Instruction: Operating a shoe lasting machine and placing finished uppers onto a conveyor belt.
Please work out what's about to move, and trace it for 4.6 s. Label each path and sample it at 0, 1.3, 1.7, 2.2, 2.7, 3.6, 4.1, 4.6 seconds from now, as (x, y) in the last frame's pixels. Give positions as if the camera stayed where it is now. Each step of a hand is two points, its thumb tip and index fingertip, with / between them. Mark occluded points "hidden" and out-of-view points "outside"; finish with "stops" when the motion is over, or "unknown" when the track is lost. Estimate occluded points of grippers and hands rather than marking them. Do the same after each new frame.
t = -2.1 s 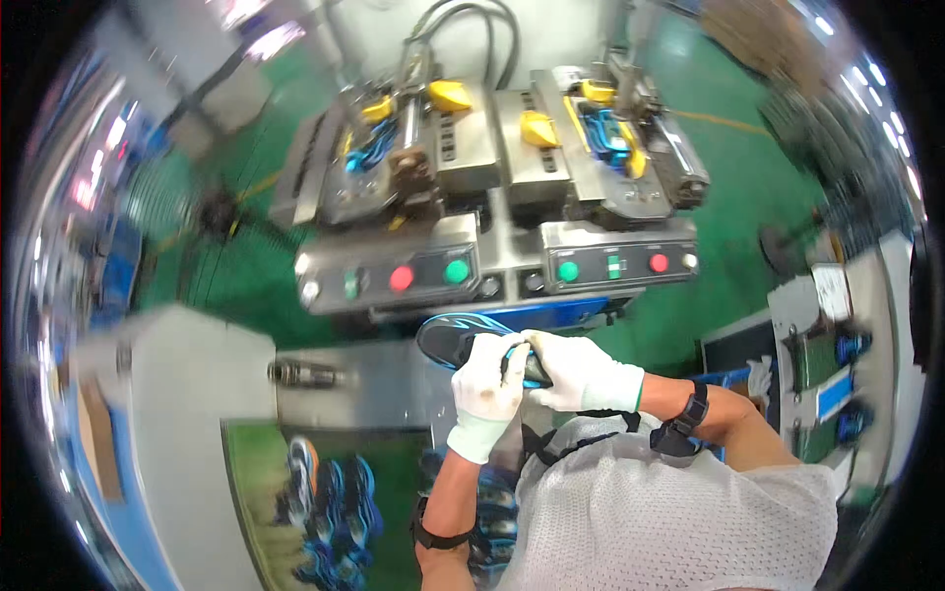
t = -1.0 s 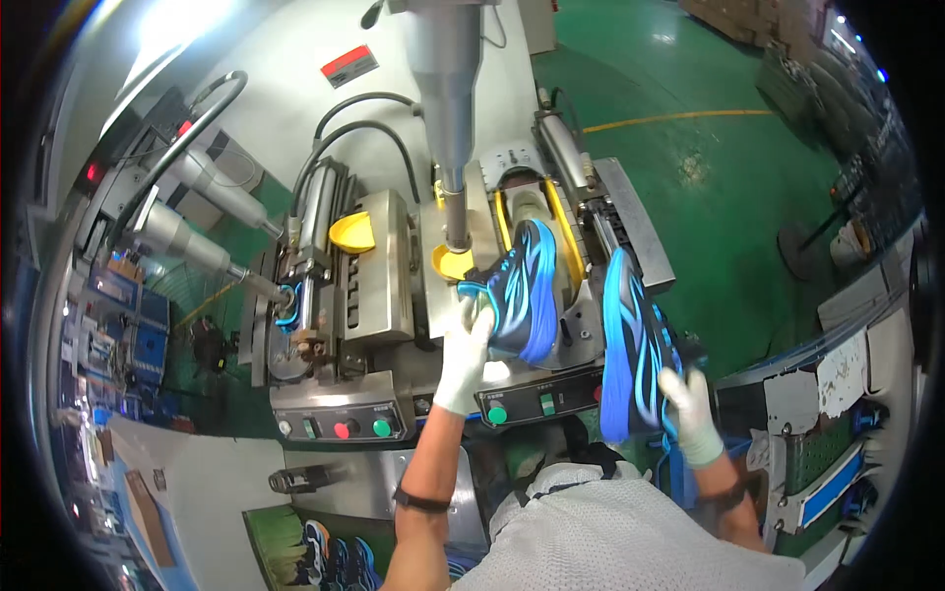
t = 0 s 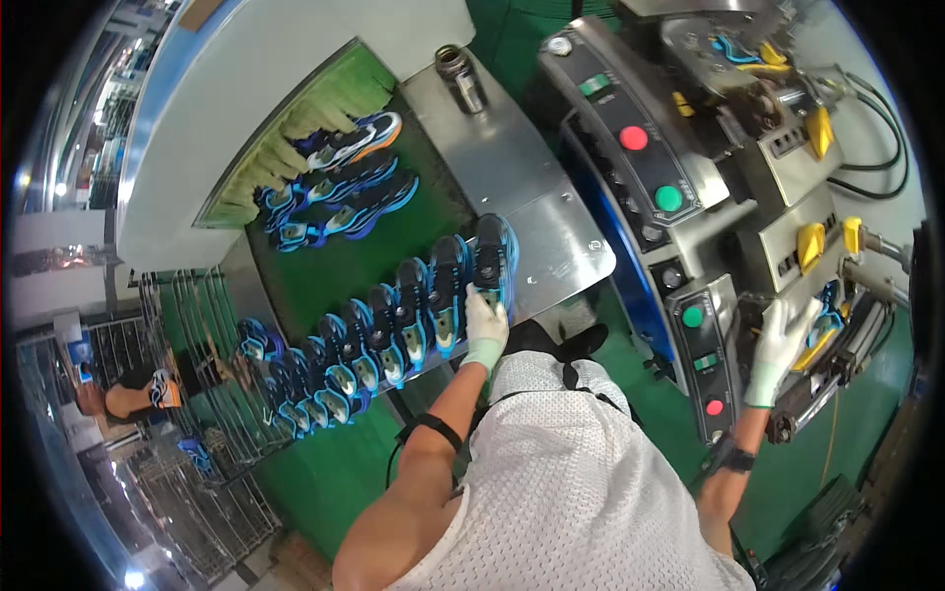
black and blue sneaker: (493, 266) (613, 436) outside outside outside hidden hidden hidden
black and blue sneaker: (447, 288) (612, 378) (641, 590) outside hidden hidden hidden hidden
black and blue sneaker: (375, 205) (375, 205) (375, 205) (375, 205) (375, 205) (471, 198) (718, 226) (764, 275)
left hand: (501, 305)/(471, 282) (586, 390)/(591, 353) (626, 581)/(657, 575) (631, 586)/(651, 579) (442, 206)/(435, 203) (462, 225)/(456, 178) (670, 147)/(690, 101) (718, 53)/(702, 18)
right hand: (774, 302)/(797, 293) (601, 448)/(604, 443) outside outside (614, 416)/(629, 407) (567, 288)/(566, 284) (735, 315)/(701, 244) (761, 343)/(766, 301)

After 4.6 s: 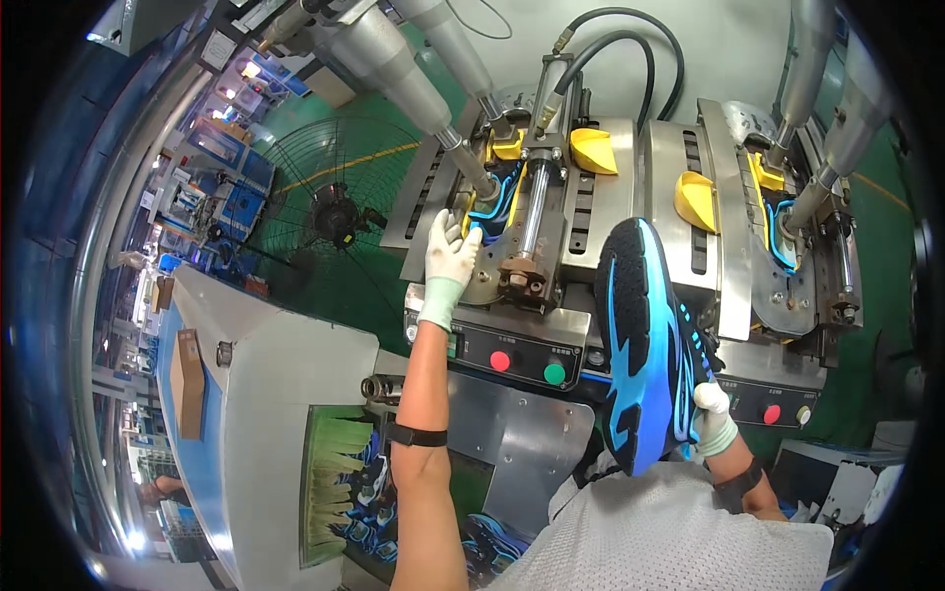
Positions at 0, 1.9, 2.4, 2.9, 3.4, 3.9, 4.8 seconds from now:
black and blue sneaker: (496, 195) (494, 512) stops
black and blue sneaker: (650, 347) (527, 208) (541, 188) (492, 199) stops
black and blue sneaker: (392, 545) (392, 545) (392, 545) (392, 545) (394, 549) (399, 552) (617, 535)
left hand: (477, 232)/(447, 212) (507, 538)/(489, 544) (521, 527)/(499, 534) (433, 549)/(416, 556) (398, 542)/(388, 544) (395, 544)/(397, 543) (603, 519)/(609, 502)
right hand: (691, 394)/(676, 349) (523, 205)/(525, 203) (517, 178)/(512, 179) (595, 341)/(565, 308) (572, 371)/(548, 350) (476, 516)/(465, 485) (667, 519)/(668, 500)

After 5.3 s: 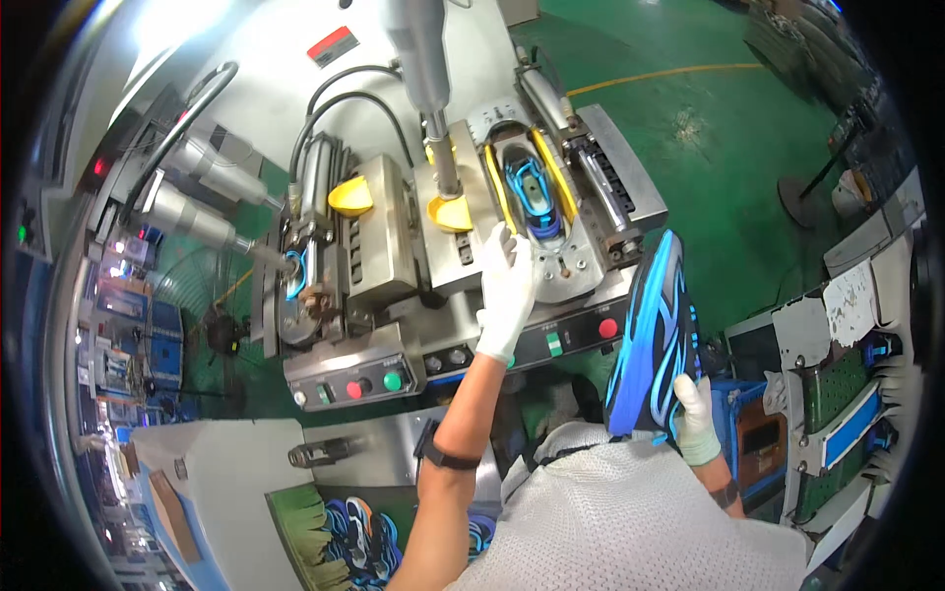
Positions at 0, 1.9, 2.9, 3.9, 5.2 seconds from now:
black and blue sneaker: (532, 192) (532, 192) (493, 471) (863, 453) hidden
black and blue sneaker: hidden (442, 529) (488, 437) (868, 352) hidden
black and blue sneaker: (654, 340) (523, 168) stops
black and blue sneaker: (385, 544) (385, 544) (385, 544) hidden (405, 537)
left hand: (524, 251)/(498, 230) (459, 514)/(435, 526) (502, 484)/(492, 482) (854, 369)/(862, 332) (419, 542)/(402, 536)
right hand: (679, 379)/(670, 349) (517, 342)/(483, 326) (534, 469)/(548, 472) (858, 445)/(863, 456) (604, 408)/(608, 389)

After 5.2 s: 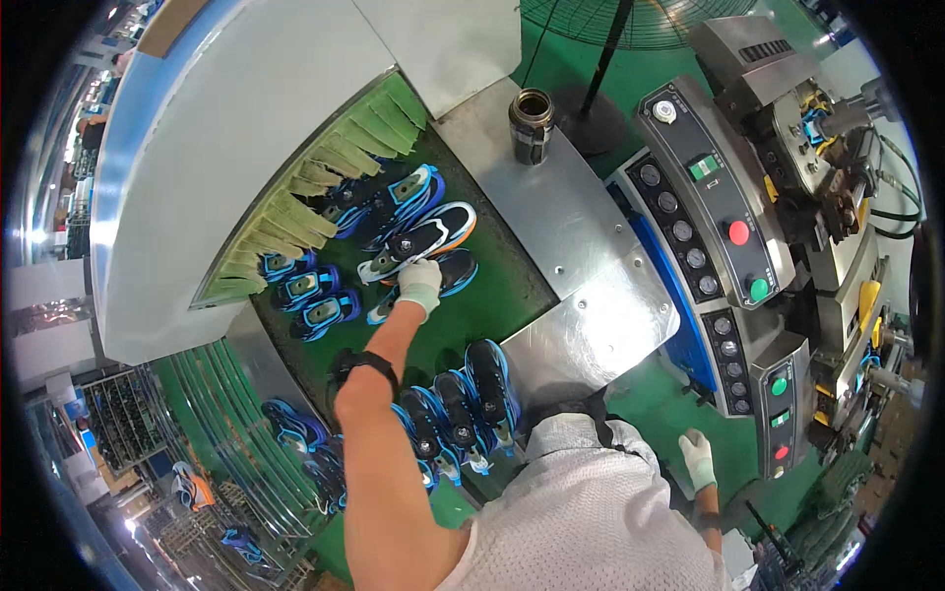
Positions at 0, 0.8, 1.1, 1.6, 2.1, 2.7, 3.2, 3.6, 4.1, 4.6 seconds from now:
black and blue sneaker: (815, 126) (815, 126) (815, 126) (772, 134) (805, 151) (525, 359) (527, 346) (519, 368) stops
black and blue sneaker: (428, 284) (746, 354) (837, 357) (832, 389) (847, 312) (779, 146) (781, 146) (789, 137) stops
black and blue sneaker: (325, 313) (325, 313) (325, 313) (325, 313) (325, 313) (325, 313) (325, 313) (325, 313) (333, 328) (359, 337)
left hand: (428, 301)/(420, 274) (708, 316)/(732, 275) (793, 193)/(795, 162) (767, 132)/(756, 98) (777, 153)/(761, 106) (523, 380)/(491, 375) (542, 377)/(507, 376) (534, 369)/(493, 364) (327, 316)/(304, 320) (338, 336)/(335, 332)
right hand: (679, 435)/(686, 426) (763, 403)/(724, 342) (821, 415)/(813, 358) (816, 433)/(810, 388) (836, 346)/(830, 322) (770, 125)/(769, 126) (771, 136)/(769, 124) (733, 229)/(761, 194) (703, 322)/(719, 280) (585, 400)/(601, 355)

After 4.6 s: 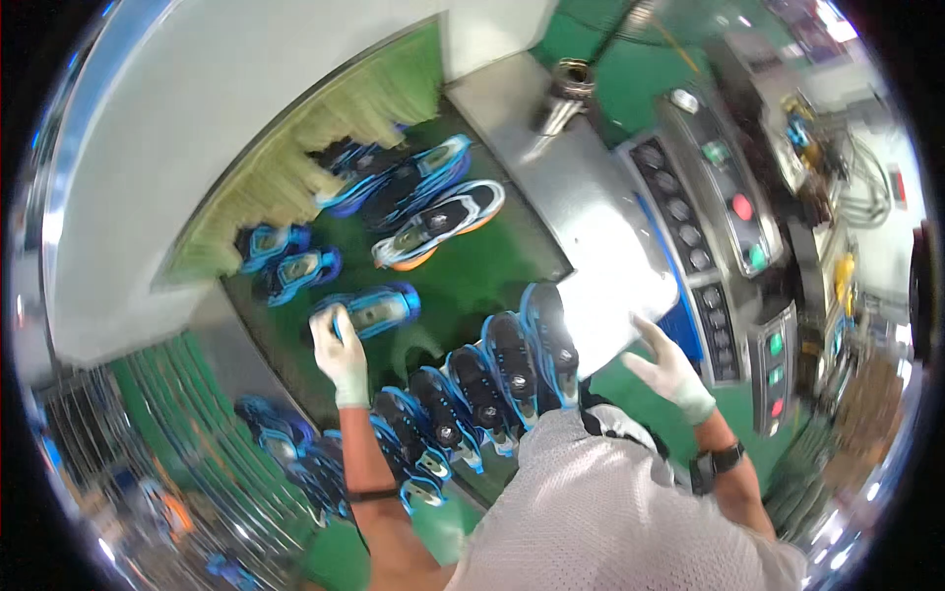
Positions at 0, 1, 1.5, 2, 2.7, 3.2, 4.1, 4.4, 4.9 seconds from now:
black and blue sneaker: (549, 343) (549, 343) (549, 343) (549, 343) (549, 343) (569, 338) (588, 298) (605, 307) (609, 307)
black and blue sneaker: (848, 335) (848, 335) (814, 305) (796, 357) (601, 311) (626, 314) (648, 299) (659, 316) (648, 310)
black and blue sneaker: (366, 313) (791, 445) (782, 455) (821, 345) (823, 311) (846, 328) stops
left hand: (345, 311)/(339, 307) (828, 350)/(836, 324) (813, 309)/(814, 292) (778, 354)/(770, 314) (586, 343)/(564, 319) (589, 382)/(567, 355) (600, 334)/(568, 299) (603, 318)/(610, 302) (611, 304)/(611, 297)
right hand: (629, 364)/(636, 320) (783, 461)/(783, 446) (770, 473)/(764, 462) (831, 339)/(822, 333) (816, 310)/(820, 309) (706, 349)/(729, 315) (623, 330)/(643, 304) (645, 320)/(643, 304) (643, 308)/(639, 295)

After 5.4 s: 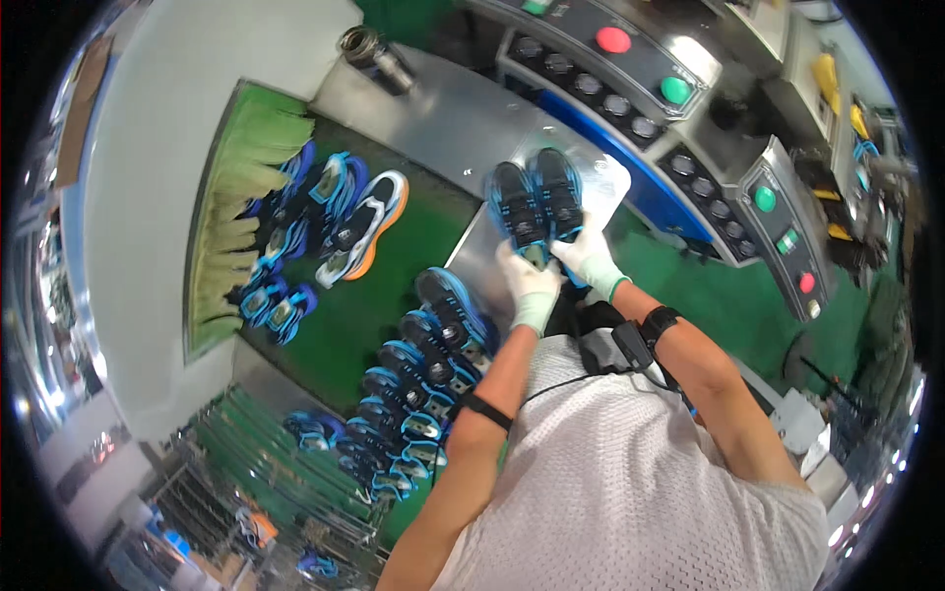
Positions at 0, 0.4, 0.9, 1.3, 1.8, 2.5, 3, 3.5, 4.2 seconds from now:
black and blue sneaker: (518, 211) (524, 203) (729, 330) (780, 479) (790, 486) hidden hidden hidden hidden
black and blue sneaker: (558, 197) (563, 194) (714, 362) (718, 522) (733, 527) hidden hidden hidden hidden
black, white and orange sneaker: (363, 228) (363, 228) (363, 228) hidden hidden (387, 223) (391, 229) (477, 199) (808, 185)
left hand: (557, 257)/(518, 237) (531, 247)/(495, 230) (673, 341)/(676, 310) (758, 468)/(774, 450) (772, 483)/(789, 473) (379, 205)/(370, 204) (399, 240)/(382, 218) (493, 203)/(472, 143) outside
right hand: (560, 241)/(585, 207) (568, 225)/(593, 207) (711, 390)/(702, 396) (714, 528)/(713, 527) (741, 537)/(736, 550) (675, 306)/(679, 282) (663, 307)/(668, 289) (591, 206)/(538, 214) (848, 256)/(814, 200)

